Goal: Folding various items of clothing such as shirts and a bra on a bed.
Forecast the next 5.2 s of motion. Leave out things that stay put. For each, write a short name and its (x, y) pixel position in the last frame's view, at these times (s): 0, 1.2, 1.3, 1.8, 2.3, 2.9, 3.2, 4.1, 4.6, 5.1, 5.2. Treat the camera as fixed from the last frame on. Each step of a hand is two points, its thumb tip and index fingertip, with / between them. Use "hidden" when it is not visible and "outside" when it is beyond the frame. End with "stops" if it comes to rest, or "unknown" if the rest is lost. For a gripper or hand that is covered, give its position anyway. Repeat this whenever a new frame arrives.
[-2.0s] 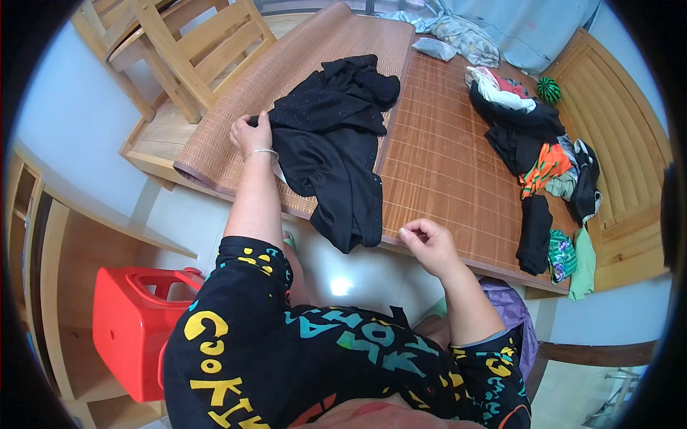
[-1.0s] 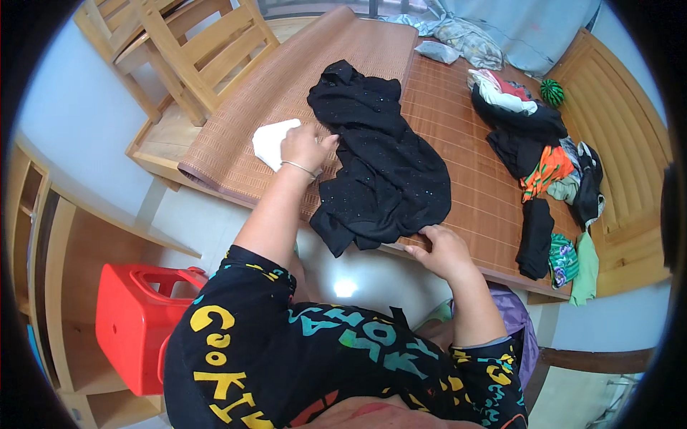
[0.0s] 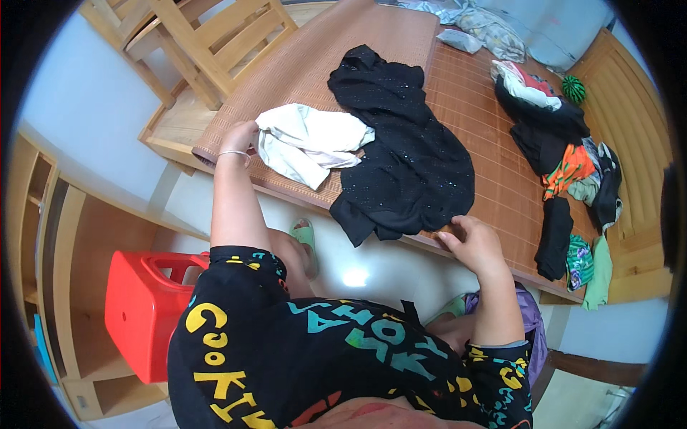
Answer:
white T-shirt with pink sleeves: (309, 143) (352, 197) (369, 204) (454, 215) (491, 57) (508, 175) (455, 158) (438, 190) (437, 189) (449, 208) (451, 207)
left hand: (257, 126)/(261, 125) (353, 84)/(367, 84) (373, 83)/(390, 83) (384, 80)/(381, 55) outside outside outside/(328, 8) (346, 188)/(343, 190) (337, 196)/(335, 194) (339, 222)/(342, 222) (345, 220)/(342, 221)
right hand: (445, 236)/(456, 222) (416, 186)/(427, 157) (408, 191)/(412, 165) (554, 112)/(555, 87) unknown

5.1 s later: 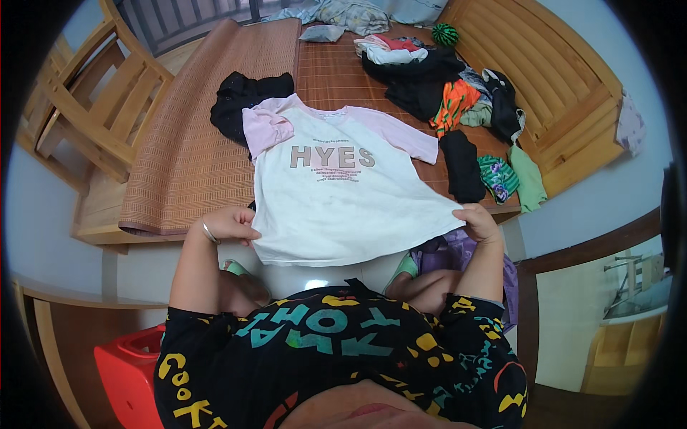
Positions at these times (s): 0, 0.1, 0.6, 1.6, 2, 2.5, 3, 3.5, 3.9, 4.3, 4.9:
white T-shirt with pink sleeves: (338, 182) (340, 181) (336, 172) (331, 173) (331, 172) (330, 171) (329, 171) (331, 182) (336, 182) (346, 216) (350, 213)
left hand: (256, 235)/(260, 235) (260, 232)/(259, 234) (281, 141)/(279, 128) (268, 153)/(267, 145) (211, 140)/(220, 131) (212, 151)/(225, 146) (291, 113)/(280, 99) (269, 266)/(256, 259) (281, 261)/(276, 264) (226, 284)/(234, 273) (305, 271)/(298, 268)
right hand: (455, 209)/(451, 215) (450, 211)/(448, 217) (434, 163)/(431, 169) (432, 150)/(429, 154) (428, 150)/(425, 153) (428, 131)/(428, 130) (386, 157)/(387, 154) (421, 222)/(434, 218) (424, 225)/(428, 229) (481, 212)/(475, 219) (431, 221)/(424, 227)

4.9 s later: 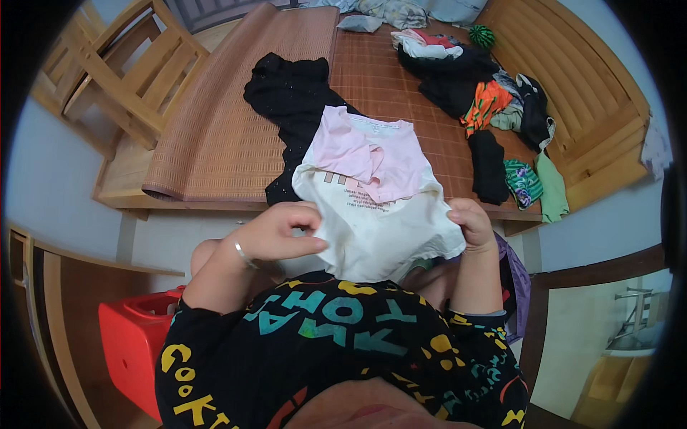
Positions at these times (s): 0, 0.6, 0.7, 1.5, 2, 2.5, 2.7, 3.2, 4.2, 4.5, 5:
white T-shirt with pink sleeves: (374, 195) (376, 179) (385, 193) (389, 183) (389, 189) (404, 130) (389, 79) (375, 147) (377, 153) stops
left hand: (322, 246)/(316, 241) (398, 208)/(400, 210) (389, 178)/(389, 180) (332, 194)/(343, 189) (361, 192)/(369, 186) (284, 38)/(287, 39) (272, 5)/(274, 4) (287, 209)/(289, 204) (300, 189)/(303, 187) (314, 105)/(313, 107) (325, 96)/(315, 101)
right hand: (452, 214)/(445, 219) (407, 225)/(406, 206) (407, 233)/(401, 217) (412, 260)/(402, 249) (413, 259)/(402, 250) (520, 159)/(519, 152) (517, 104)/(513, 97) (473, 193)/(467, 187) (468, 211)/(462, 204) (472, 186)/(471, 182) (451, 151)/(459, 147)

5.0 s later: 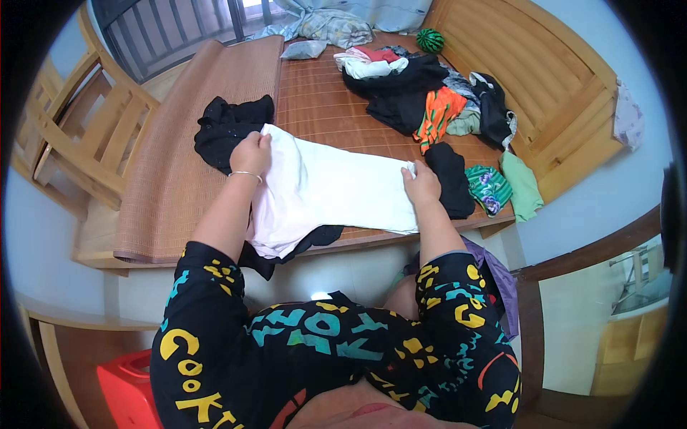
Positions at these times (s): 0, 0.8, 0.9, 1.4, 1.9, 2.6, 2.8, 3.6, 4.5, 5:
white T-shirt with pink sleeves: (331, 189) (315, 181) (315, 181) (312, 185) (315, 185) (319, 183) (319, 184) (315, 186) stops
left hand: (266, 139)/(259, 144) (243, 185)/(240, 196) (256, 204)/(250, 215) (239, 219)/(239, 218) (255, 237)/(250, 226) (275, 245)/(258, 237) (274, 251)/(261, 241) (245, 243)/(248, 228) (252, 251)/(252, 220) (251, 268)/(258, 244)
right hand: (406, 170)/(415, 163) (378, 179)/(381, 169) (349, 197)/(350, 181) (328, 232)/(330, 197) (287, 255)/(273, 232) (301, 216)/(300, 209) (292, 233)/(297, 212) (290, 260)/(283, 233) (296, 234)/(296, 229) (301, 260)/(293, 244)

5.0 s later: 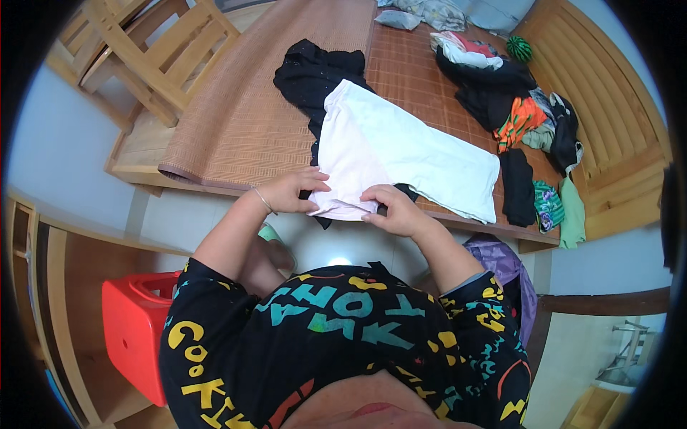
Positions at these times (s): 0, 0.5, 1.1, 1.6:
white T-shirt with pink sleeves: (399, 150) (400, 151) (402, 150) (391, 164)
left hand: (313, 212)/(328, 189) (311, 210)/(331, 190) (322, 192)/(333, 178) (322, 189)/(326, 188)
right hand: (369, 217)/(366, 200) (373, 218)/(366, 202) (379, 185)/(377, 188) (372, 206)/(369, 207)

